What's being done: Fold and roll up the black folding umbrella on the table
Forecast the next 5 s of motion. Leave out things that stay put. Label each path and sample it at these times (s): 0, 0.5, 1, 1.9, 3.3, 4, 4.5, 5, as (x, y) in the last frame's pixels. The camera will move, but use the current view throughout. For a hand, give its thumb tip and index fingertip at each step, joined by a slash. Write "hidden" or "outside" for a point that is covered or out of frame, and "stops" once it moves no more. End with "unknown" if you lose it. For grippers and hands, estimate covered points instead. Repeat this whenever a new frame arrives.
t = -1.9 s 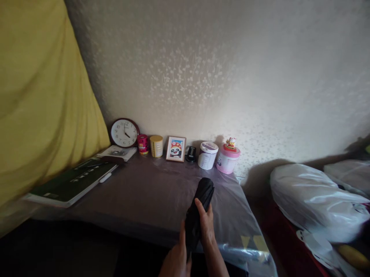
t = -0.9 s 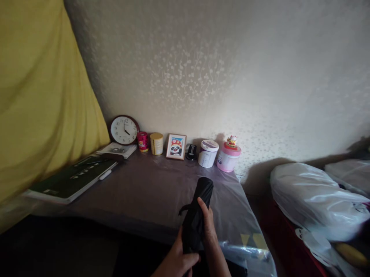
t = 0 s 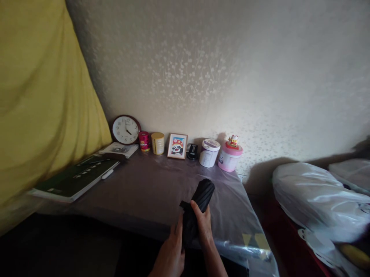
black folding umbrella: (195, 212) (192, 208) (189, 210) (189, 211) (187, 211) (186, 212) (183, 207) (182, 206)
left hand: (180, 251)/(181, 214) (184, 232)/(182, 205) (179, 234)/(182, 209) (178, 235)/(183, 213) (165, 239)/(178, 215) (170, 235)/(173, 214) (157, 229)/(168, 208) (158, 224)/(165, 198)
right hand: (193, 201)/(198, 198) (192, 203)/(199, 198) (191, 210)/(189, 206) (187, 206)/(186, 205) (194, 206)/(191, 203) (225, 212)/(222, 210) stops

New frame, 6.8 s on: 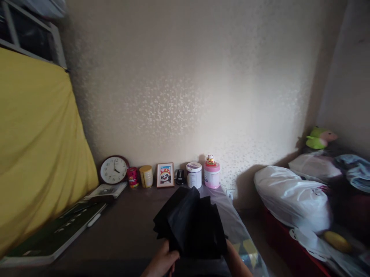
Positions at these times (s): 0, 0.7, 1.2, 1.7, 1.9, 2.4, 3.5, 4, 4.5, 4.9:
black folding umbrella: (190, 224) (197, 231) (199, 233) (198, 234) (198, 234) (198, 236) (202, 239) (202, 234) (202, 232) (198, 232)
left hand: (180, 251)/(179, 248) (182, 261)/(185, 237) (182, 266)/(180, 235) (176, 267)/(179, 235) (175, 267)/(181, 235) (181, 268)/(186, 245) (184, 267)/(196, 238) (182, 270)/(192, 233) (188, 274)/(191, 234) (192, 275)/(193, 240)

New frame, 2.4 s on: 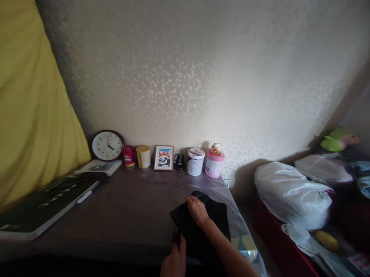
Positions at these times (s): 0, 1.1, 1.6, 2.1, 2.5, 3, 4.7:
left hand: (178, 257)/(184, 234) (180, 254)/(194, 228) (179, 260)/(192, 224) (184, 263)/(190, 225) (187, 263)/(191, 229) (180, 252)/(183, 221) (178, 257)/(191, 225)
right hand: (188, 201)/(186, 204) (198, 195)/(196, 200) (227, 204)/(224, 206) (217, 215)/(216, 217) (194, 201)/(197, 204) (191, 201)/(188, 205) (224, 211)/(222, 210)

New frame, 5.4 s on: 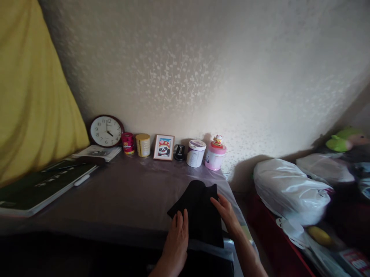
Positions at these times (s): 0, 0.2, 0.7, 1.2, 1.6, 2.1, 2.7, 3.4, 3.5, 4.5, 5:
left hand: (177, 246)/(185, 214) (179, 245)/(188, 218) (179, 241)/(185, 214) (187, 231)/(193, 218) (182, 232)/(191, 213) (181, 232)/(187, 211) (184, 231)/(187, 210) (174, 244)/(186, 211) (174, 243)/(186, 211) (176, 236)/(178, 217) (181, 231)/(189, 209)
right hand: (211, 198)/(209, 199) (200, 189)/(199, 189) (188, 190)/(190, 186) (186, 193)/(182, 192) (184, 200)/(180, 200) (191, 183)/(188, 186) (221, 199)/(217, 203) (213, 203)/(211, 205) (209, 197)/(207, 198) (187, 192)/(184, 192) (186, 199)/(181, 199)

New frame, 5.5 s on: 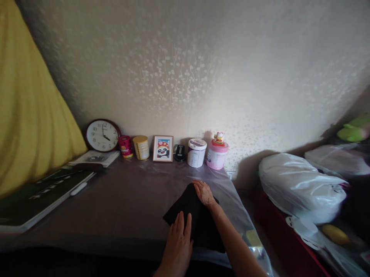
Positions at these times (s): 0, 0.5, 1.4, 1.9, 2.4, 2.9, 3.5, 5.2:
left hand: (183, 239)/(190, 216) (184, 246)/(190, 216) (178, 250)/(187, 214) (177, 252)/(187, 215) (179, 253)/(186, 221) (178, 245)/(180, 223) (185, 238)/(188, 214) (169, 247)/(179, 204)
right hand: (196, 185)/(191, 183) (195, 193)/(190, 191) (217, 202)/(216, 207) (213, 197)/(210, 201) (193, 187)/(193, 185) (187, 194)/(184, 192) (188, 205)/(182, 204) unknown

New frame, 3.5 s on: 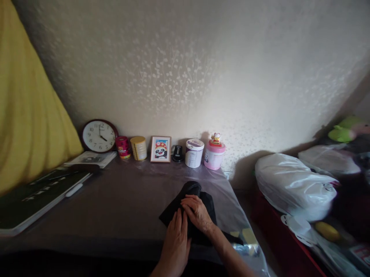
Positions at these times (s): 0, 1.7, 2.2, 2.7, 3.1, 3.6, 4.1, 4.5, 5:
left hand: (182, 238)/(186, 214) (167, 245)/(176, 203) (169, 244)/(176, 210) (170, 247)/(172, 214) (170, 248)/(175, 215) (171, 248)/(175, 216) (170, 249)/(172, 224) (179, 235)/(183, 216) (175, 237)/(179, 214)

